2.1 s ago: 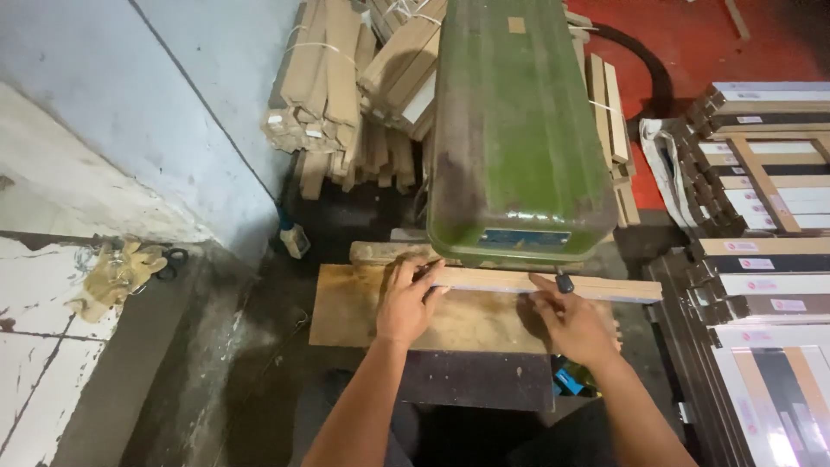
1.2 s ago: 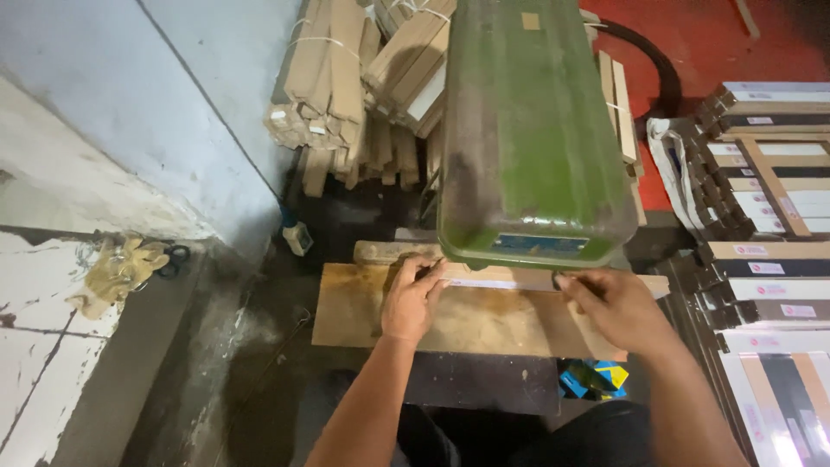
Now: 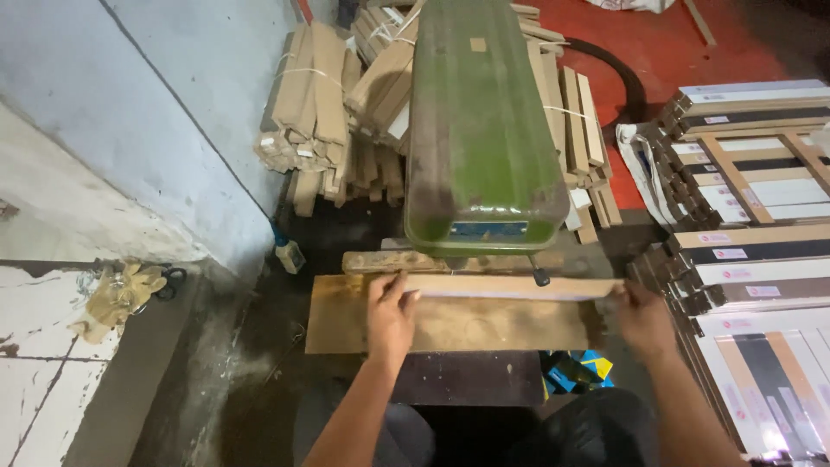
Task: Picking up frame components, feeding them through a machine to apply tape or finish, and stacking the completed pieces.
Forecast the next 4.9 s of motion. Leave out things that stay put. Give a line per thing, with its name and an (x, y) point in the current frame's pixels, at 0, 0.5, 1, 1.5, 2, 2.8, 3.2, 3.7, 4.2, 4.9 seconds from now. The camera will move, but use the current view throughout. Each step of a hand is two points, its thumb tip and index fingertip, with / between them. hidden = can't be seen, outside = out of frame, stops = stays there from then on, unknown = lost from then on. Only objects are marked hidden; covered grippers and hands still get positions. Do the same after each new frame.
tan wood-grain frame strips: (514, 287) (393, 290) (372, 287) (374, 291) (373, 291) (375, 285) (376, 283) (377, 285) (374, 276) (442, 334)
left hand: (414, 294)/(406, 273) (300, 296)/(284, 283) (361, 289)/(355, 264) (445, 291)/(440, 269) (446, 291)/(441, 269) (445, 285)/(442, 266) (442, 281)/(440, 268) (439, 283)/(440, 268) (399, 292)/(409, 254) (497, 365)/(533, 349)
right hand: (618, 289)/(612, 293) (497, 290)/(500, 283) (478, 282)/(489, 277) (484, 282)/(489, 279) (540, 279)/(536, 280) (546, 279)/(536, 283) (525, 271)/(528, 286) (529, 264)/(530, 271) (594, 331)/(576, 323) (545, 423)/(556, 377)

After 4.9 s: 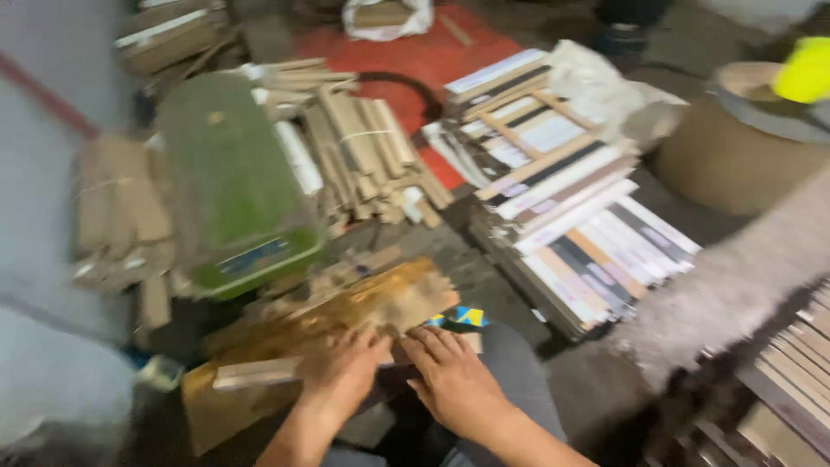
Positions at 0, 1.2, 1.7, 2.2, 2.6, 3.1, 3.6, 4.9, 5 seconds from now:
tan wood-grain frame strips: (348, 361) outside outside outside hidden hidden hidden hidden hidden
white frame strips with pink label: (576, 217) (576, 217) (576, 217) (576, 217) (576, 216) (572, 223) (518, 279) (324, 309) (324, 310)
left hand: (367, 359)/(391, 329) (775, 430)/(762, 353) (738, 406)/(710, 331) (530, 286)/(515, 276) (519, 257)/(502, 250) (524, 247)/(504, 252) (446, 294)/(450, 290) (225, 360)/(219, 371) (222, 358)/(217, 369)
right hand: (411, 382)/(402, 341) outside outside (554, 280)/(553, 284) (545, 227)/(551, 243) (547, 238)/(541, 250) (546, 271)/(537, 276) (410, 266)/(414, 267) (412, 267)/(417, 269)

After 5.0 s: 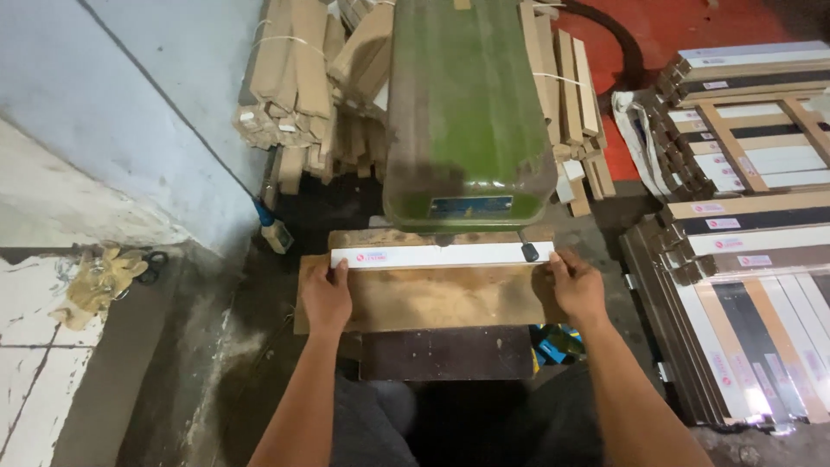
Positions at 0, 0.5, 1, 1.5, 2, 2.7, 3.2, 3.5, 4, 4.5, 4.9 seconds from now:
drill press feed handle with black knobs: (529, 250) (529, 250) (529, 250) (529, 250) (523, 239) (518, 241) (543, 221) (544, 223) (557, 210) (519, 243) (530, 244)
left hand: (342, 260)/(331, 265) (342, 258)/(331, 260) (342, 257)/(331, 259) (414, 272)/(404, 255) (430, 264)/(428, 247) (429, 262)/(424, 248) (429, 259)/(421, 246) (428, 259)/(421, 247) (425, 266)/(427, 251) (429, 263)/(427, 250) (430, 262)/(427, 248)
right hand: (556, 256)/(556, 259) (558, 254)/(555, 258) (558, 253)/(554, 255) (563, 247)/(562, 248) (518, 226)/(514, 251) (557, 140)/(544, 111) (549, 242)/(542, 224) (553, 241)/(543, 226) (555, 221)/(554, 213) (556, 121)/(557, 119) (530, 184)/(527, 183)

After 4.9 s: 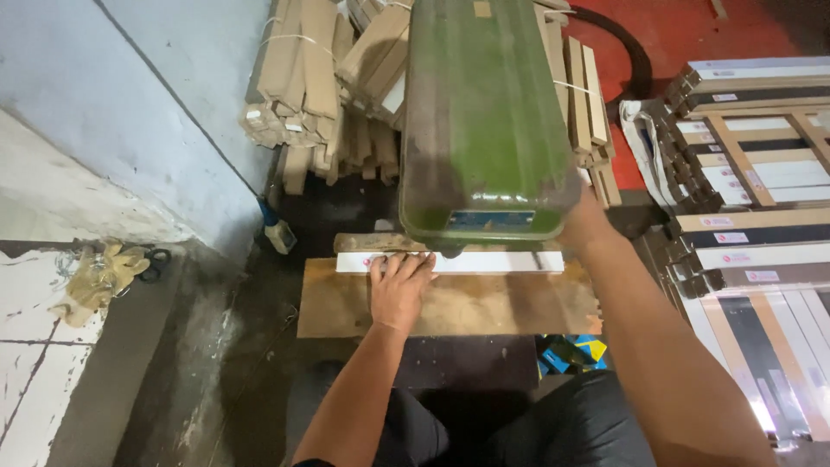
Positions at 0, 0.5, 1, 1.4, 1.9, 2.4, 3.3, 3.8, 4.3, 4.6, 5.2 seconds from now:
white frame strips with pink label: (450, 262) (448, 262) (469, 267) (500, 266) stops
drill press feed handle with black knobs: (538, 261) (538, 259) (538, 259) (538, 259) (538, 259) (537, 261) (530, 265) (559, 244) (558, 244) (570, 221) (566, 231)
left hand: (435, 274)/(433, 260) (386, 262)/(374, 254) (351, 273)/(353, 267) (385, 268)/(385, 268) (383, 263)/(382, 261) (434, 287)/(431, 263) (431, 289)/(432, 261) (435, 289)/(436, 261) (435, 289)/(439, 264) stops
right hand: (541, 200)/(538, 199) (567, 274)/(565, 272) (580, 271)/(579, 272) (615, 271)/(614, 273) (609, 268)/(612, 270) (549, 272)/(541, 274) (581, 153)/(566, 142) (567, 265)/(557, 242) (565, 262)/(556, 242) (573, 226)/(570, 213) (540, 173)/(544, 155)

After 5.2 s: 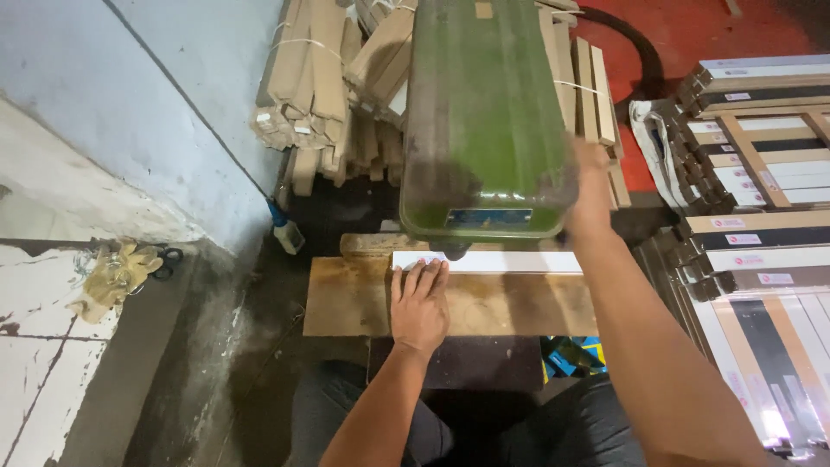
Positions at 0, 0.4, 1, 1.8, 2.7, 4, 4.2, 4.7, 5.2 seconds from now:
white frame strips with pink label: (507, 262) (506, 264) (529, 265) (550, 266) stops
drill press feed handle with black knobs: (571, 231) (541, 262) (541, 262) (541, 262) (533, 258) (559, 243) (562, 238) (532, 258) (533, 259)
left hand: (438, 291)/(447, 264) (438, 286)/(444, 263) (416, 279)/(416, 273) (434, 268)/(435, 268) stops
right hand: (544, 173)/(548, 155) (581, 260)/(563, 256) (651, 271)/(644, 272) (665, 269)/(673, 266) (519, 154)/(509, 161) (564, 262)/(556, 244) (564, 250)/(558, 238) (574, 144)/(576, 140) (561, 251)/(543, 260)

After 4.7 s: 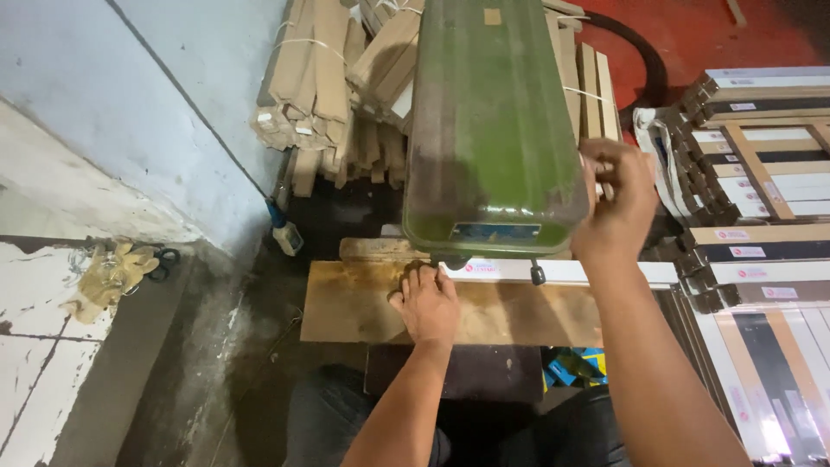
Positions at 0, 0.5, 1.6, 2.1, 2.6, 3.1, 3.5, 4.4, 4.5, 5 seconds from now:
white frame strips with pink label: (558, 271) (555, 274) (408, 276) (400, 270) stops
drill press feed handle with black knobs: (537, 272) (534, 268) (543, 273) (543, 273) (543, 273) (549, 260) (553, 258) (565, 254) (566, 253) (576, 240)
left hand: (439, 271)/(435, 279) (437, 273)/(435, 280) (287, 281)/(289, 282) (284, 271)/(284, 273) (368, 278)/(361, 269) (435, 297)/(437, 270) (434, 292)/(437, 266) (439, 300)/(441, 271) stops
right hand: (581, 156)/(584, 152) (564, 261)/(544, 269) (524, 285)/(525, 284) (516, 276)/(510, 282) (553, 274)/(545, 288) (547, 238)/(527, 254) (549, 173)/(533, 171) (571, 273)/(564, 257) (570, 273)/(564, 259) (578, 246)/(578, 239)

